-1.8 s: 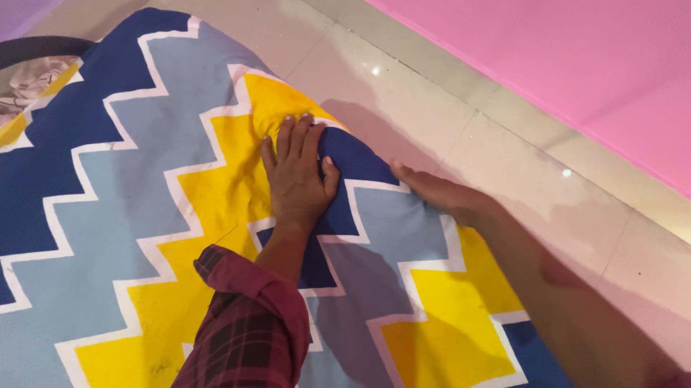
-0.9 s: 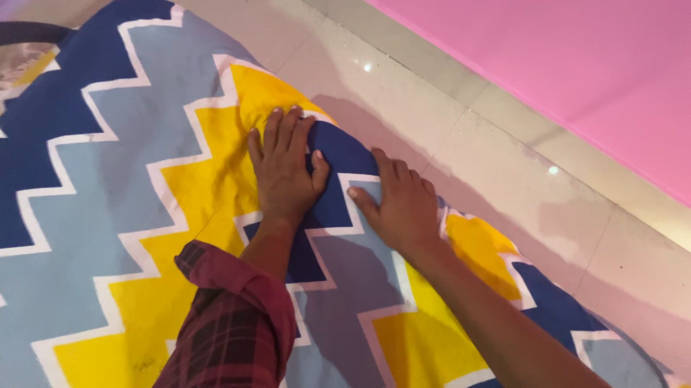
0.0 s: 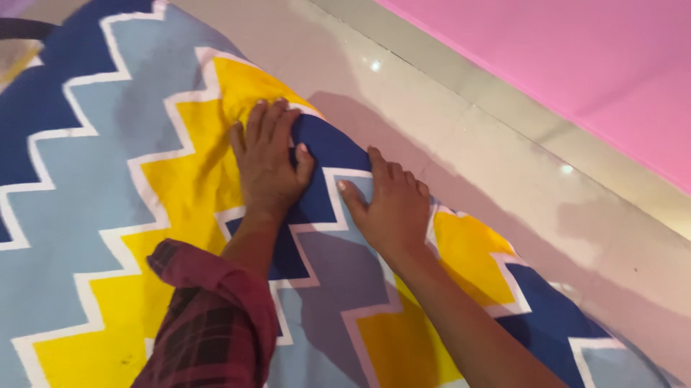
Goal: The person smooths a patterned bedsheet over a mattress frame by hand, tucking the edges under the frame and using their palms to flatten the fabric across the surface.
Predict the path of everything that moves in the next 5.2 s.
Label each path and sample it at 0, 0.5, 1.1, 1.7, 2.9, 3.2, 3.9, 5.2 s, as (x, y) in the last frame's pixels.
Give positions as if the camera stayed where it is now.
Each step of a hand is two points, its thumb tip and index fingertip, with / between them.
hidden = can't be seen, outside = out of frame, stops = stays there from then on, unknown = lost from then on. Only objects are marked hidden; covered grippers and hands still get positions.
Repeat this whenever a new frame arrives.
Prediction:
blue and yellow zigzag bedsheet: (221, 221) (240, 218) (233, 221) (256, 243) (286, 266) (289, 260) (288, 256) (282, 248)
left hand: (305, 147)/(294, 112) (306, 145)/(295, 111) (308, 145)/(296, 111) (361, 188)/(364, 160) (369, 192)/(367, 158) stops
right hand: (341, 184)/(372, 147) (343, 181)/(375, 146) (346, 179)/(377, 146) (368, 174)/(371, 153) (432, 217)/(442, 202) (411, 218)/(430, 231) (431, 206)/(432, 221) (409, 195)/(397, 218)

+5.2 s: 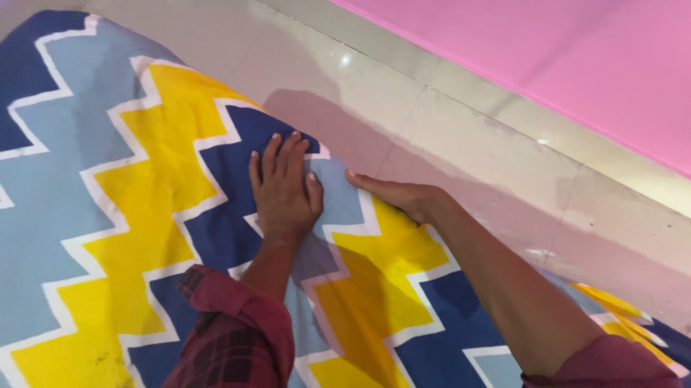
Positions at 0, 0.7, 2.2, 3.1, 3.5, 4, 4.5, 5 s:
blue and yellow zigzag bedsheet: (238, 237) (234, 236) (231, 237) (228, 236) (242, 235) (249, 242) (254, 257) (263, 262)
left hand: (310, 176)/(303, 144) (311, 176)/(304, 143) (317, 175)/(307, 144) (216, 178)/(186, 126) (251, 198)/(240, 144) (279, 166)/(261, 131) (346, 188)/(337, 158) (357, 196)/(353, 168)
right hand: (350, 174)/(349, 199) (346, 149)/(349, 159) (346, 169)/(360, 147) (326, 188)/(340, 153) (328, 190)/(341, 155) (330, 191)/(343, 157) (362, 214)/(364, 184) (412, 222)/(435, 199)

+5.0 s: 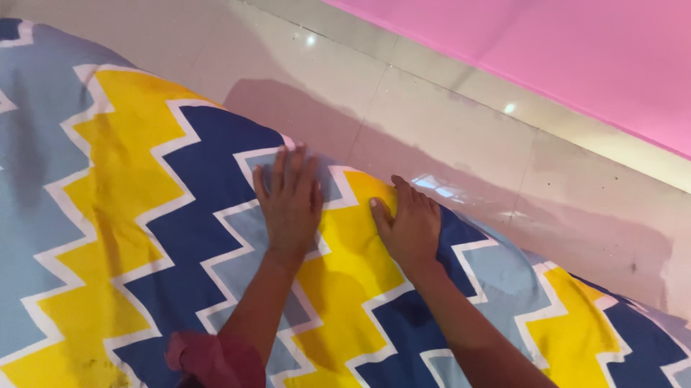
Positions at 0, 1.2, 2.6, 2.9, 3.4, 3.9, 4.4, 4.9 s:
blue and yellow zigzag bedsheet: (238, 253) (260, 255) (265, 257) (267, 252) (273, 257) (283, 262) (284, 259) (285, 265)
left hand: (321, 182)/(315, 156) (347, 205)/(339, 174) (347, 205)/(340, 173) (346, 204)/(339, 173) stops
right hand: (375, 201)/(394, 177) (374, 201)/(389, 219) (410, 204)/(405, 228) (401, 212)/(397, 216) (412, 236)/(397, 213) (384, 239)/(407, 199) (397, 195)/(407, 173) (337, 210)/(365, 175)

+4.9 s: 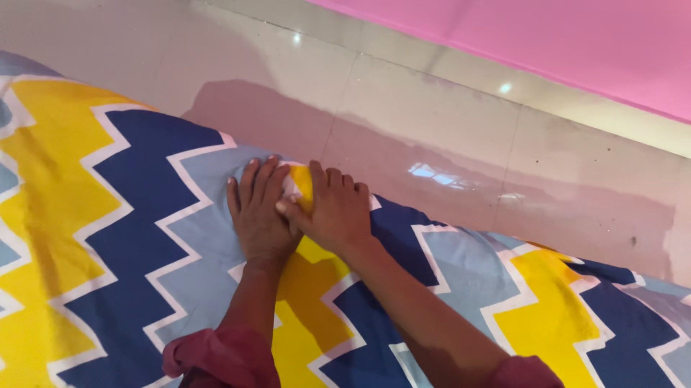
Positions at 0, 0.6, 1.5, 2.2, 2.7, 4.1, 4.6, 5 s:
blue and yellow zigzag bedsheet: (232, 269) (243, 270) (240, 272) (308, 273) (318, 278) (348, 295) (345, 292) (343, 289)
left hand: (293, 196)/(285, 167) (293, 198)/(284, 169) (292, 197)/(283, 168) (295, 197)/(285, 167) (303, 194)/(293, 174) (351, 216)/(345, 188) stops
right hand: (285, 207)/(316, 167) (340, 226)/(367, 187) (368, 229)/(392, 200) (369, 225)/(393, 200) (376, 218)/(392, 199) (391, 223)/(395, 243) (420, 233)/(434, 229) (431, 191)/(441, 212)

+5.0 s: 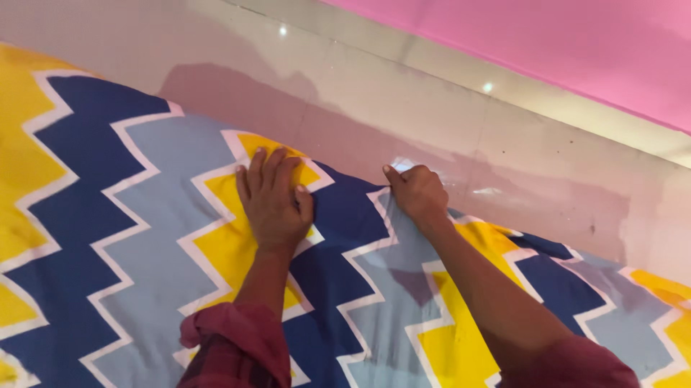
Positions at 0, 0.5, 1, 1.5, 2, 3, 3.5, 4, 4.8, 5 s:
blue and yellow zigzag bedsheet: (297, 259) (299, 249) (304, 264) (309, 252) (297, 255) (309, 255) (299, 278) (372, 289) (409, 308) (399, 310)
left hand: (302, 188)/(295, 161) (302, 178)/(290, 149) (301, 181)/(291, 152) (302, 177)/(291, 150) (300, 178)/(290, 148) (301, 180)/(291, 149) (376, 199)/(364, 173) (372, 198)/(360, 176) (424, 246)/(398, 215) (418, 245)/(395, 215)
right hand: (386, 166)/(397, 188) (406, 171)/(416, 191) (409, 174)/(417, 198) (410, 176)/(416, 197) (416, 171)/(423, 191) (417, 165)/(424, 187) (418, 162)/(415, 166) (443, 217)/(447, 218) (465, 233)/(471, 236) (457, 220)/(463, 237)

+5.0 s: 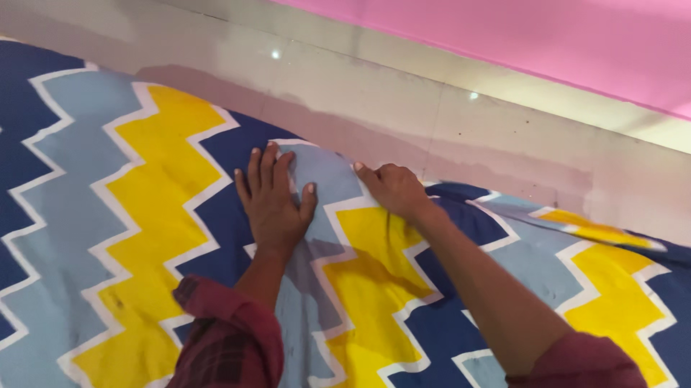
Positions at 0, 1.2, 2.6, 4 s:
blue and yellow zigzag bedsheet: (302, 253) (292, 244) (298, 246) (308, 254)
right hand: (357, 166)/(376, 191) (337, 166)/(359, 192) (333, 190)/(358, 156) (341, 198)/(364, 164)

